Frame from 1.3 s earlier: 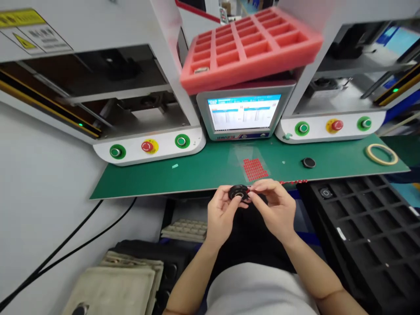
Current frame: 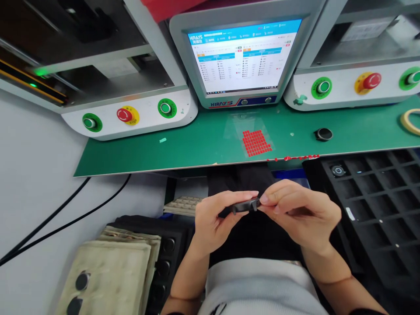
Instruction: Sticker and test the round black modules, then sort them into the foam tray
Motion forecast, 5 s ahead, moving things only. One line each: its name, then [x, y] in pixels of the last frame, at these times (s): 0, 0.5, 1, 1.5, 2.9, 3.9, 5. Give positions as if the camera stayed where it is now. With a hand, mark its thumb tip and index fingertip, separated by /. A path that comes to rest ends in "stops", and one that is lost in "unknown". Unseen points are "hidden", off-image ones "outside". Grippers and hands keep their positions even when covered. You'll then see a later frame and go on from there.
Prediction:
round black watch module: [245, 206] [249, 206] [246, 208] [245, 207] [279, 195] hidden [347, 186]
round black watch module: [324, 135] [324, 135] [324, 135] [324, 135] [324, 135] [323, 135] [259, 202]
small red sticker: hidden hidden hidden hidden [259, 219] [246, 225] [230, 243]
left hand: [248, 209]/[253, 197] [251, 210]/[255, 195] [250, 212]/[255, 197] [244, 204]/[243, 192] [288, 195]/[273, 184] [271, 199]/[272, 197] [256, 204]/[260, 195]
right hand: [262, 207]/[272, 216] [263, 205]/[280, 223] [264, 210]/[279, 220] [267, 208]/[288, 242] [290, 194]/[286, 186] [316, 135]/[332, 125] [272, 203]/[286, 210]

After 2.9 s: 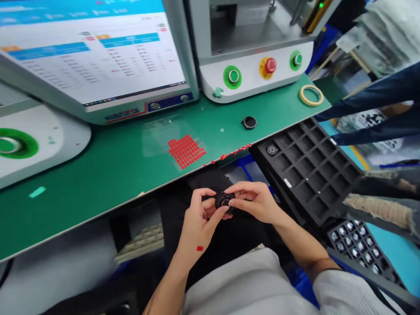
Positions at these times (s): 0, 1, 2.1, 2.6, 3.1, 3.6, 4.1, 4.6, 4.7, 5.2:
round black watch module: [224, 202] hidden [281, 163] stops
round black watch module: [249, 123] [249, 125] [174, 251] [184, 254] [180, 253] [176, 253] [125, 229] [118, 230] [134, 221] [218, 214]
small red sticker: [200, 249] [193, 258] outside outside outside outside [134, 305] [140, 302] [150, 294] [187, 264]
small red sticker: hidden hidden hidden hidden hidden [197, 238] [186, 267] [185, 272] [185, 273] [184, 276]
left hand: [226, 204]/[213, 195] [215, 211]/[218, 207] [182, 245]/[180, 235] [186, 252]/[188, 241] [185, 252]/[185, 238] [183, 248]/[178, 238] [133, 230]/[132, 217] [136, 228]/[130, 213] [146, 219]/[145, 204] [220, 211]/[209, 209]
right hand: [226, 204]/[222, 195] [243, 127]/[253, 114] [198, 236]/[205, 248] [207, 241]/[210, 256] [205, 240]/[206, 256] [203, 234]/[210, 245] [192, 266]/[199, 298] outside/[174, 268] outside/[176, 260] [221, 215]/[217, 202]

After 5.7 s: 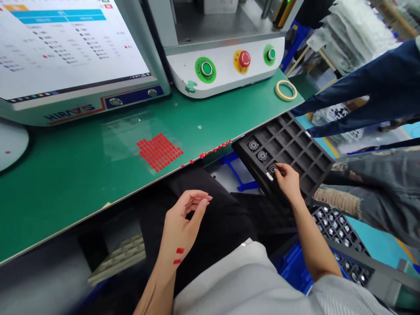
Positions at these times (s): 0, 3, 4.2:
round black watch module: [273, 169] hidden [237, 202]
small red sticker: [180, 250] hidden outside
left hand: [206, 200]/[205, 198] outside [137, 313]/outside

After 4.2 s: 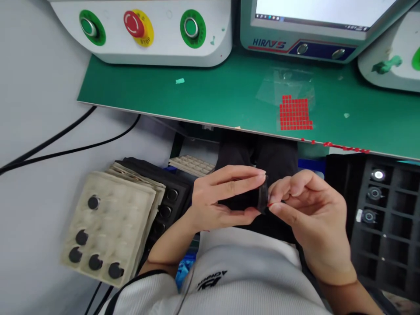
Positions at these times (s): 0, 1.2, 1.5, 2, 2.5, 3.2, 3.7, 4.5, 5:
round black watch module: [263, 196] [252, 176] [255, 172] [254, 181] [251, 186] [270, 189] [273, 188] [268, 190] [269, 193]
small red sticker: [270, 205] [253, 177] [255, 166] [257, 178] [259, 191] hidden hidden [266, 181] [266, 181]
small red sticker: hidden [201, 209] [206, 206] [220, 222] hidden hidden hidden [211, 215] [213, 216]
left hand: [262, 208]/[271, 179] [256, 199]/[264, 161] [250, 174]/[270, 165] [259, 182]/[268, 182] [263, 200]/[272, 187] [276, 204]/[285, 186] [277, 199]/[284, 183] [269, 174]/[279, 205] [266, 176]/[280, 200]
right hand: [267, 205]/[292, 198] [297, 183]/[308, 184] [300, 182]/[311, 189] [277, 187]/[285, 191] [264, 196]/[260, 176] [269, 193]/[270, 184] [276, 186]/[275, 181] [253, 223]/[293, 179] [256, 232]/[291, 199]

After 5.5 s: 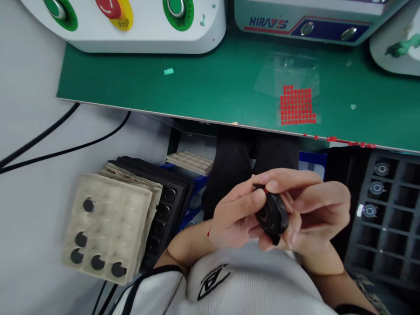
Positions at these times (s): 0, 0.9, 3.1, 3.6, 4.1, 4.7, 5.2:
round black watch module: [272, 214] [266, 195] [258, 101] stops
round black watch module: [81, 239] [81, 239] [81, 239] [33, 272] [5, 285] [206, 221] [248, 206]
small red sticker: [209, 234] [209, 214] hidden hidden [274, 180] [243, 188] [260, 219]
left hand: [268, 188]/[289, 220] [259, 170]/[270, 192] [125, 182]/[137, 182] [82, 232]/[75, 240] [74, 242]/[51, 245] [225, 225]/[179, 198] [255, 231]/[252, 188]
right hand: [263, 249]/[294, 214] [251, 225]/[290, 191] [300, 205]/[314, 203] unknown

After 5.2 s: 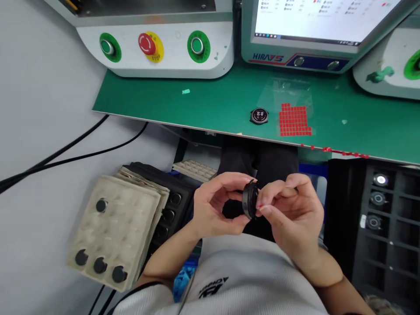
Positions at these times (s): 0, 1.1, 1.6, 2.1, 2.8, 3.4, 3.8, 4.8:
round black watch module: [250, 199] [305, 215] [299, 212] [288, 170] [285, 162] [308, 124] [303, 125] [305, 120]
small red sticker: [260, 207] hidden [316, 182] [359, 153] [365, 154] hidden hidden hidden
left hand: [256, 220]/[254, 182] [287, 237]/[322, 172] [283, 232]/[313, 175] [257, 189]/[265, 160] [256, 184]/[262, 158] [303, 142]/[313, 122] [302, 142]/[312, 124] [298, 142]/[307, 119]
right hand: [259, 206]/[286, 190] [310, 177]/[335, 175] [315, 181]/[342, 184] [366, 152]/[385, 164] [363, 148]/[372, 164] [296, 105]/[289, 103] [296, 103]/[287, 103] [306, 87]/[315, 80]

